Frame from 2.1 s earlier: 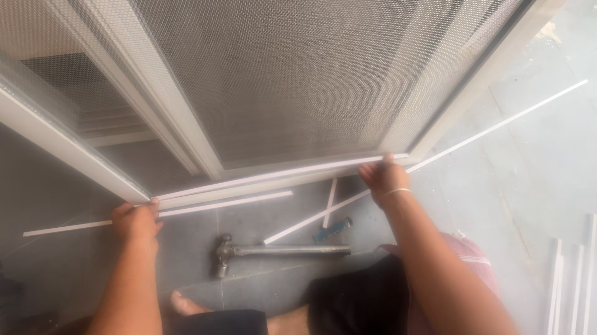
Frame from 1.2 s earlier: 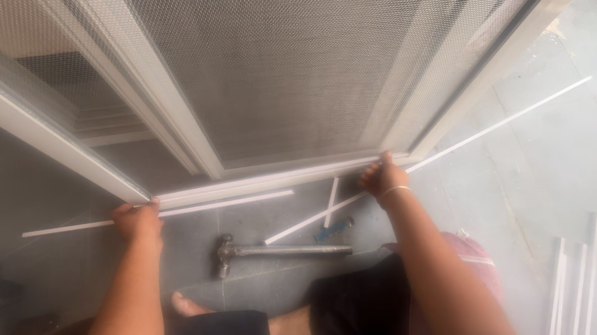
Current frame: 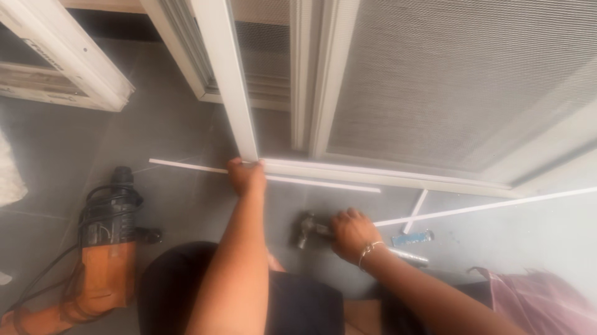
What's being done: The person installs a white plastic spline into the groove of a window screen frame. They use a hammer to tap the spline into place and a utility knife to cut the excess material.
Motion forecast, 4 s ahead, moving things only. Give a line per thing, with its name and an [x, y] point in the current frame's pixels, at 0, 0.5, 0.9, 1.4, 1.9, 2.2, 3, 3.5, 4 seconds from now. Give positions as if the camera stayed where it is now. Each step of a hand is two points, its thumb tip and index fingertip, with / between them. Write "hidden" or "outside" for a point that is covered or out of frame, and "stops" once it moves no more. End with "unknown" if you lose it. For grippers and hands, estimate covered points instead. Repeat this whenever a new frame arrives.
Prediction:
steel ball-peen hammer: [353, 239] [348, 174] [332, 172] [488, 193] [583, 229] [563, 237] [568, 239] [550, 224] [526, 225]
white plastic spline strip: [384, 173] [392, 178] [397, 177] [385, 172] [368, 177] [366, 178] stops
left hand: [261, 161]/[239, 159] [270, 166]/[252, 162] [274, 165]/[256, 164] [351, 176]/[346, 170] [400, 198]/[412, 179] [393, 200]/[407, 179] [388, 202]/[403, 179] [386, 212]/[404, 178] [390, 215]/[402, 179]
right hand: [339, 244]/[338, 228] [322, 173]/[325, 157] [306, 168]/[310, 156] [453, 183]/[464, 185] [545, 209]/[554, 202] [523, 210]/[531, 207] [512, 207]/[522, 213] [505, 194]/[511, 192] [471, 204]/[481, 207]

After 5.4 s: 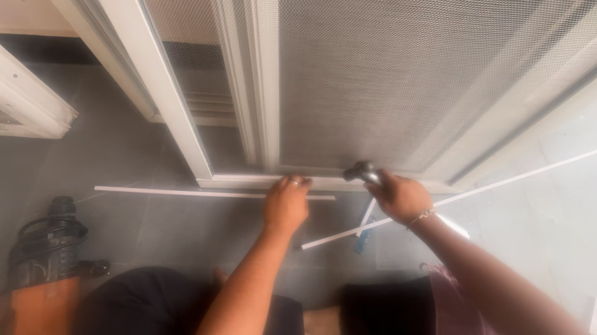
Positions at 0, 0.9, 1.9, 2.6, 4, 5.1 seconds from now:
steel ball-peen hammer: [401, 197] [363, 187] [302, 183] [300, 228] [309, 252] [309, 252]
white window screen frame with mesh: [345, 93] [345, 93] [345, 93] [342, 85] hidden [359, 86]
white plastic spline strip: [215, 194] [215, 194] [215, 194] [215, 194] [215, 194] [231, 195]
left hand: [303, 197]/[308, 182] [284, 197]/[276, 177] [252, 222]/[246, 191] [211, 190]/[211, 189] [283, 225]/[275, 205] [164, 121]/[173, 116]
right hand: [366, 180]/[371, 169] [322, 174]/[335, 171] [266, 177]/[281, 175] [268, 227]/[277, 215] unknown

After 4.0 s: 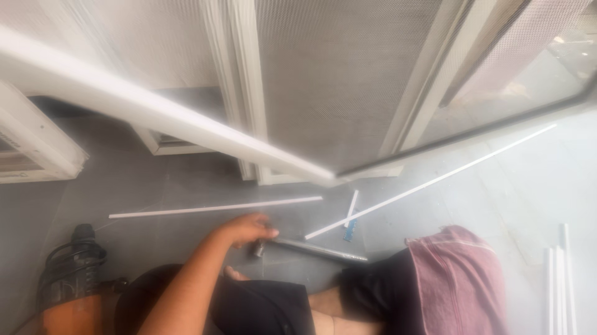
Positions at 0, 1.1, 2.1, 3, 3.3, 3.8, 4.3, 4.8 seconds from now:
blue utility knife: [351, 229] hidden [348, 232] [276, 200] [227, 189] [222, 195] stops
white window screen frame with mesh: hidden [324, 110] [314, 120] [311, 117] [310, 115] [307, 124] stops
white plastic spline strip: [219, 207] [226, 208] [309, 205] [294, 206] stops
left hand: [273, 231]/[265, 217] [166, 151]/[171, 148] [233, 226]/[223, 217] [212, 213]/[198, 211] [217, 207]/[196, 202] stops

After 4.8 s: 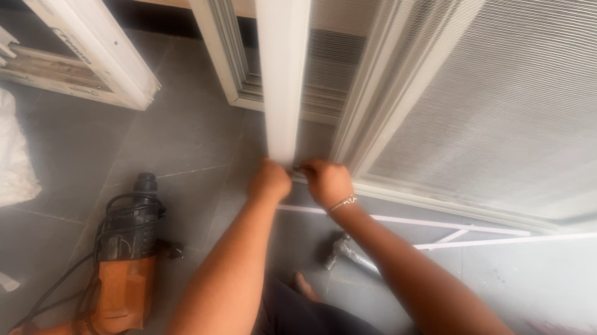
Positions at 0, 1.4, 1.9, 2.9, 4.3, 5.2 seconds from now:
blue utility knife: [302, 170] [361, 239] [360, 243] [410, 223] [541, 226] [549, 226]
white window screen frame with mesh: [438, 107] [467, 99] [438, 92] [424, 104] [439, 111] [458, 117]
white plastic spline strip: [401, 221] [401, 221] [422, 224] [451, 234] stops
left hand: [288, 172]/[267, 165] [296, 177]/[279, 177] [291, 200]/[291, 196] [410, 232]/[408, 220] [537, 227]/[536, 223] [537, 223]/[527, 220]
right hand: [304, 167]/[302, 167] [368, 233]/[373, 227] [444, 229]/[445, 220] [570, 230]/[569, 223] [537, 222]/[538, 225] [546, 228]/[537, 219]

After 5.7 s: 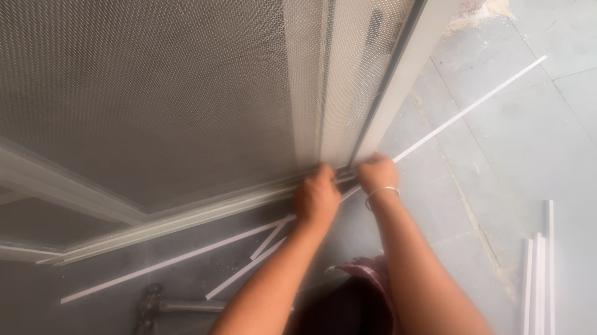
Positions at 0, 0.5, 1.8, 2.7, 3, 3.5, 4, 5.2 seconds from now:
steel ball-peen hammer: [201, 306] [201, 306] [201, 306] [201, 306] [201, 306] [201, 306] [201, 306] [160, 243]
blue utility knife: [340, 177] [347, 173] [243, 282] stops
white window screen frame with mesh: [191, 116] [191, 120] [172, 109] stops
white plastic spline strip: [203, 249] [203, 249] [188, 222] [187, 219] [200, 207] [208, 206] [203, 212] [202, 209]
left hand: [330, 182]/[329, 175] [340, 173]/[340, 172] [82, 264]/[72, 262] [92, 239]/[60, 245] [94, 241]/[61, 248] [94, 243]/[60, 249] [99, 244]/[74, 248] [119, 224]/[77, 246]
right hand: [365, 165]/[361, 160] [362, 165]/[363, 163] [305, 177]/[300, 176] [296, 177]/[309, 167] [332, 168]/[308, 157] [319, 202]/[311, 184] [324, 211]/[327, 204] [155, 243]/[171, 226]

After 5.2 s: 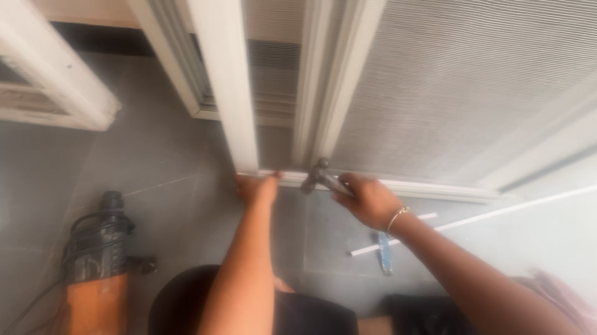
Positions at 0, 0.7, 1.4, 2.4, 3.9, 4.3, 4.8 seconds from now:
steel ball-peen hammer: [364, 197] [587, 232] [560, 226] [513, 216] [479, 206] [468, 209] [443, 193]
white plastic spline strip: [382, 184] [370, 184] [371, 184] [365, 182] [371, 182] stops
left hand: [279, 172]/[235, 177] [401, 206]/[412, 185] [399, 215]/[408, 184] [400, 226]/[405, 186] [365, 222]/[368, 179] [367, 220]/[369, 180] [328, 205]/[325, 177]
right hand: [337, 197]/[343, 188] [546, 215]/[553, 200] [521, 209]/[521, 191] [461, 202]/[461, 187] [429, 196]/[423, 176] [420, 196]/[418, 176] [410, 186]/[408, 163]

